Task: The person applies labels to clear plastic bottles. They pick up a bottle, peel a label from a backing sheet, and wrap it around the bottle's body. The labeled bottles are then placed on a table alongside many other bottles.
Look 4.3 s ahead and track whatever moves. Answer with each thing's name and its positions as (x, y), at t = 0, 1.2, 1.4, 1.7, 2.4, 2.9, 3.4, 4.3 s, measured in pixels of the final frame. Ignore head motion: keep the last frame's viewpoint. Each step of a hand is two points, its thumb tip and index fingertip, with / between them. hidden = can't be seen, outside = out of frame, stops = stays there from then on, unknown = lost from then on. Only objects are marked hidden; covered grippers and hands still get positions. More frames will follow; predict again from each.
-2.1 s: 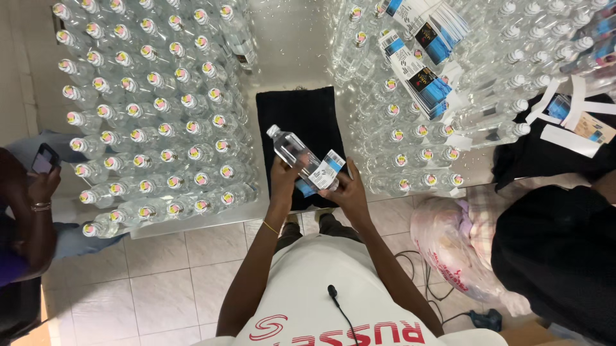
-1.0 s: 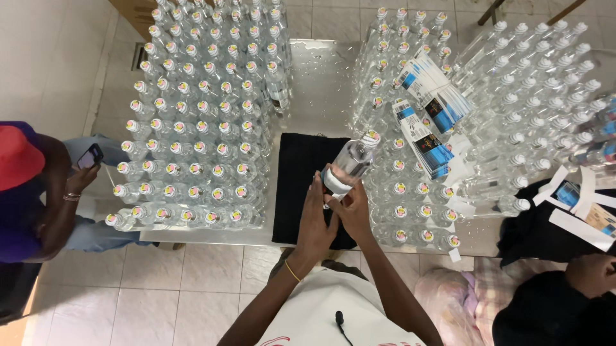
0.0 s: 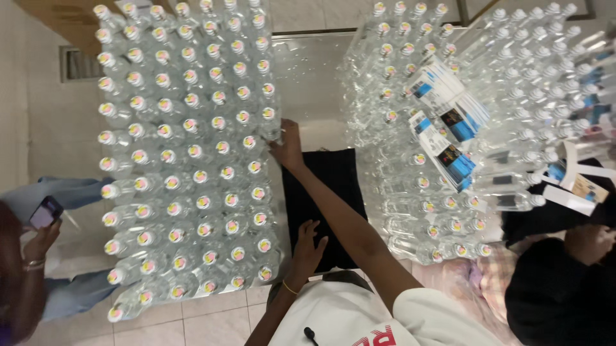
clear plastic bottle: hidden (330, 215) (331, 224) (346, 246) stops
blue, black and white label: hidden (419, 138) (437, 141) (405, 195) (351, 256) (369, 244) (390, 250) (399, 237)
left hand: (326, 234)/(318, 220) (337, 196)/(318, 198) (336, 206)/(315, 205) (354, 205)/(351, 186) (318, 246)/(319, 223) (330, 228)/(331, 219) (374, 240)/(374, 235) (398, 241)/(389, 231)
right hand: (267, 140)/(279, 117) (424, 164)/(426, 155) (446, 164)/(444, 157) (425, 209)/(425, 196) (393, 269)/(388, 252) (397, 277)/(403, 270) (377, 255)/(386, 241) (408, 250)/(415, 235)

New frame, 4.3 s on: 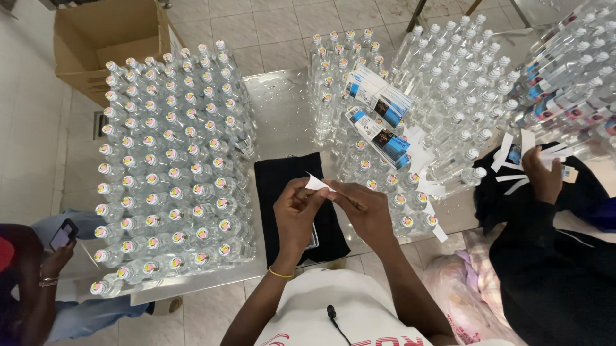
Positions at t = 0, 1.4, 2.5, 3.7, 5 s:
blue, black and white label: (322, 186) (310, 187) (305, 208) (384, 183) (376, 184)
white backing sheet: hidden hidden (305, 208) (365, 169) hidden
left hand: (324, 192)/(316, 184) (302, 192)/(303, 185) (290, 185)/(285, 167) (352, 157)/(359, 161) (373, 225)/(361, 192)
right hand: (331, 197)/(330, 179) (304, 199)/(305, 181) (344, 193)/(343, 181) (407, 201)/(407, 197) (391, 190)/(391, 187)

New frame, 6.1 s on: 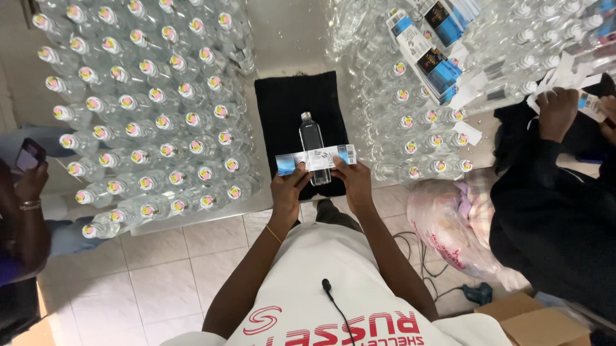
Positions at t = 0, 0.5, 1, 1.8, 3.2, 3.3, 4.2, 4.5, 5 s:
clear plastic bottle: (314, 147) (314, 147) (314, 147) (312, 154) (323, 146) (318, 152) (246, 63) (241, 70) (241, 70)
blue, black and white label: (316, 159) (315, 170) (315, 171) (328, 173) (314, 162) (311, 166) hidden hidden hidden
left hand: (303, 164)/(297, 161) (306, 174)/(299, 173) (306, 175)/(298, 174) (307, 165)/(302, 159) (325, 172)/(298, 144) (326, 171)/(305, 147) (326, 134)/(308, 114) (313, 136)/(291, 114) (349, 32)/(335, 10)
right hand: (334, 157)/(336, 166) (326, 166)/(329, 174) (326, 165)/(328, 176) (330, 180)/(350, 158) (305, 177)/(311, 139) (307, 176)/(312, 136) (229, 76)/(243, 50) (279, 107)/(294, 73) (425, 91)/(434, 75)

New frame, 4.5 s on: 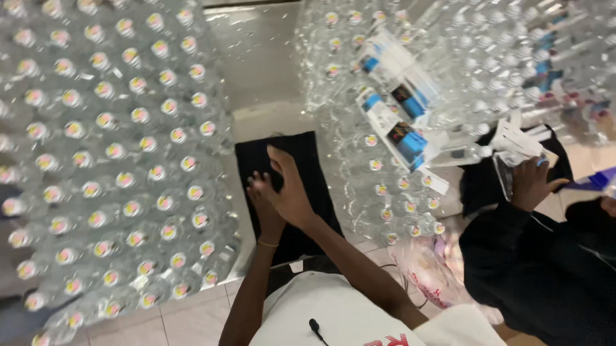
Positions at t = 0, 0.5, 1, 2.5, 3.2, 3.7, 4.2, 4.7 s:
clear plastic bottle: hidden (315, 82) (292, 176) (294, 200) stops
blue, black and white label: hidden (386, 122) (404, 125) (284, 254) (315, 265) (310, 233) (339, 241) (362, 250)
white backing sheet: hidden hidden hidden hidden hidden (285, 223) (329, 266) (358, 252)
left hand: (290, 192)/(267, 173) (320, 95)/(306, 76) (297, 166)/(278, 168) (272, 257)/(270, 246) (306, 262)/(303, 257) (262, 227)/(260, 223) (311, 239)/(301, 218) (377, 256)/(382, 232)
right hand: (254, 183)/(268, 148) (395, 160)/(402, 145) (409, 159)/(408, 150) (286, 272)/(298, 243) (316, 256)/(313, 244) (348, 248)/(348, 249) (357, 232)/(358, 226) (371, 247)/(368, 239)

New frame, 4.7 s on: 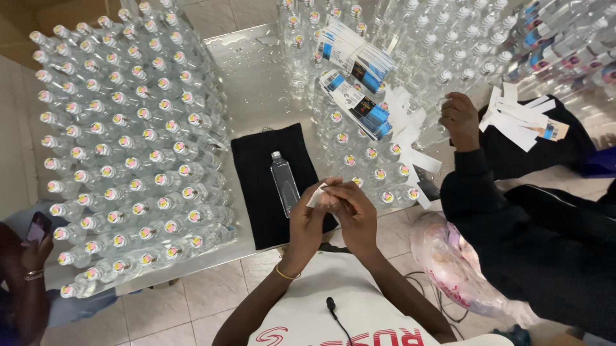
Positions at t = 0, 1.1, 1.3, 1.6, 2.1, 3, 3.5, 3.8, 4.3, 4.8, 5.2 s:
clear plastic bottle: (285, 185) (285, 185) (285, 185) (285, 185) (285, 185) (285, 185) (285, 185) (285, 185) (285, 185) (273, 197) (272, 192)
blue, black and white label: (318, 195) (461, 190) (395, 179) (298, 171) (263, 190) (292, 204) (291, 203) (290, 203) (291, 202) (295, 212) (289, 212)
white backing sheet: (315, 198) (417, 105) hidden hidden hidden hidden hidden hidden hidden hidden hidden
left hand: (328, 197)/(333, 177) (417, 92)/(413, 67) (355, 160)/(368, 160) (288, 191)/(285, 179) (255, 194)/(256, 193) (284, 211)/(287, 217) (285, 204)/(288, 213) (285, 204)/(287, 213) (289, 210)/(288, 213) (277, 192)/(266, 187) (278, 191)/(260, 177)
right hand: (331, 197)/(327, 188) (478, 204)/(477, 199) (414, 189)/(412, 182) (282, 198)/(281, 176) (308, 195)/(320, 186) (303, 200)/(305, 203) (297, 198)/(301, 203) (298, 197)/(302, 202) (287, 202)/(302, 194) (293, 229)/(316, 192) (283, 216)/(293, 186)

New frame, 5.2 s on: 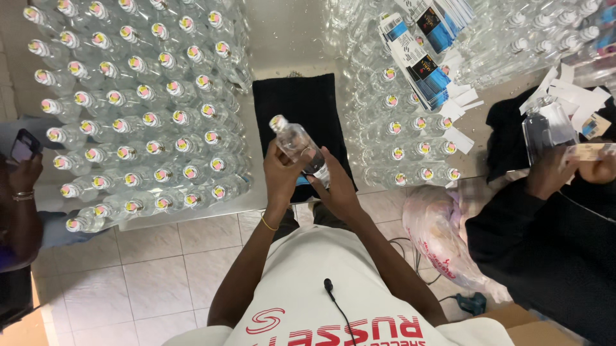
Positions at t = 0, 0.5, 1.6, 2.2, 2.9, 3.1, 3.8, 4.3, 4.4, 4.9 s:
clear plastic bottle: (300, 150) (332, 128) (252, 97) (240, 95) hidden hidden hidden (229, 102) stops
clear plastic bottle: hidden hidden hidden hidden outside outside (310, 152) (304, 165) stops
blue, black and white label: (317, 174) (308, 145) hidden hidden hidden hidden hidden hidden hidden hidden
blue, black and white label: hidden hidden hidden hidden (405, 54) (408, 54) (339, 116) (297, 149) (291, 144) (270, 156)
left hand: (310, 151)/(289, 132) (308, 180)/(298, 152) (315, 170)/(291, 145) (309, 174)/(291, 152) (343, 10)/outside (337, 4)/outside (321, 137)/(300, 128) (260, 133)/(264, 128) (254, 138)/(263, 133) (252, 161)/(255, 151)
right hand: (309, 178)/(324, 147) (301, 159)/(313, 131) (242, 108)/(254, 85) (242, 112)/(250, 75) (415, 95)/(423, 79) (417, 94)/(418, 86) (371, 146)/(369, 140) (340, 175)/(345, 164) (335, 177)/(344, 167) (255, 183)/(265, 162)

